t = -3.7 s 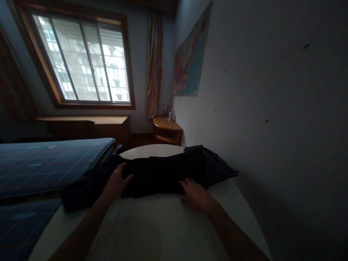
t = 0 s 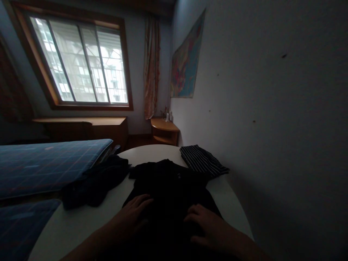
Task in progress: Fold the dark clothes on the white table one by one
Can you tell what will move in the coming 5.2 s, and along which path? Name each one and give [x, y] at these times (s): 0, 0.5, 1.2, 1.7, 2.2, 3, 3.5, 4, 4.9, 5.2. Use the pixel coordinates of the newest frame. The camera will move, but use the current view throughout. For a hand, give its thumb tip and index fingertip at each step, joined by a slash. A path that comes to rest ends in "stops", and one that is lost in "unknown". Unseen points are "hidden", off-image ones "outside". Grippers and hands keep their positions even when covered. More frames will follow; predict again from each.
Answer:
black short-sleeved shirt: [170, 212] [161, 219] [163, 218] [162, 219] [157, 206] [156, 210] [155, 209] [150, 203] [152, 209] [152, 213]
left hand: [144, 219]/[154, 202] [138, 219]/[138, 225] [148, 179]/[143, 186] [150, 177]/[148, 182] [134, 163]/[132, 155] [124, 181]/[132, 173] [146, 174]/[144, 166] [140, 164]/[140, 164] [147, 175]/[143, 170] [144, 179]/[141, 171]
right hand: [196, 243]/[184, 221] [184, 230]/[181, 230] [181, 180]/[180, 174] [177, 180]/[176, 178] [178, 160]/[171, 154] [188, 155]/[189, 150] [166, 181]/[174, 169] [163, 180]/[172, 171] [165, 173]/[171, 167] [165, 179]/[170, 172]

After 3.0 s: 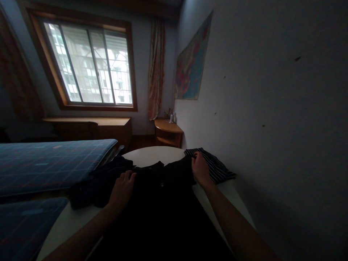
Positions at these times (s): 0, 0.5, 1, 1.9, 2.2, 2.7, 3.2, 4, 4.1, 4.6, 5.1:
black short-sleeved shirt: [160, 214] [159, 213] [154, 207] [157, 213] [156, 217] [155, 213] [154, 209] [151, 209] [150, 210] [148, 216] [149, 214]
left hand: [129, 183]/[137, 175] [151, 177]/[149, 168] [145, 166]/[145, 166] [151, 178]/[148, 172] [148, 181]/[145, 173] [150, 182]/[149, 176] [154, 164]/[154, 160] [152, 165]/[152, 161] [151, 167]/[152, 164] [151, 172]/[149, 166] [152, 173]/[156, 168]
right hand: [194, 158]/[194, 153] [171, 184]/[178, 172] [168, 183]/[176, 174] [170, 176]/[176, 170] [170, 183]/[175, 175] [166, 180]/[174, 170] [168, 180]/[175, 171] [170, 177]/[179, 169] [170, 177]/[179, 168] [173, 182]/[185, 173] [190, 184]/[188, 183]

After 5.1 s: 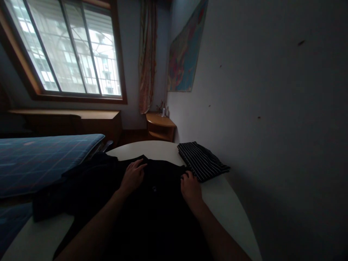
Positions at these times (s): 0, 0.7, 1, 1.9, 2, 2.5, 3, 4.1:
black short-sleeved shirt: [139, 214] [141, 212] [141, 213] [141, 213] [141, 214] [142, 214] [142, 213] [149, 212]
left hand: [142, 170]/[147, 164] [161, 180]/[163, 170] [159, 176]/[163, 167] [156, 176]/[161, 173] [155, 175]/[159, 172] [160, 186]/[165, 176] [166, 177]/[168, 166] [170, 167]/[170, 159]
right hand: [183, 179]/[181, 178] [180, 181]/[174, 173] [176, 188]/[170, 175] [179, 187]/[174, 185] [183, 186]/[180, 186] [185, 195]/[185, 195] [171, 199]/[168, 186] [183, 181]/[185, 181]

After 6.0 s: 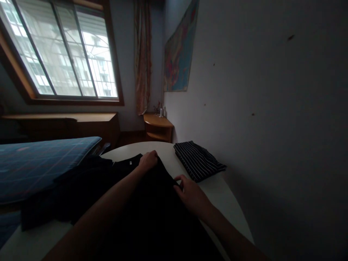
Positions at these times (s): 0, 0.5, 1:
black short-sleeved shirt: [141, 214] [126, 215] [126, 216]
left hand: [155, 157]/[157, 157] [145, 165]/[144, 163] [139, 166]/[141, 162]
right hand: [175, 186]/[174, 181] [150, 223]/[143, 202] [151, 253]/[146, 225]

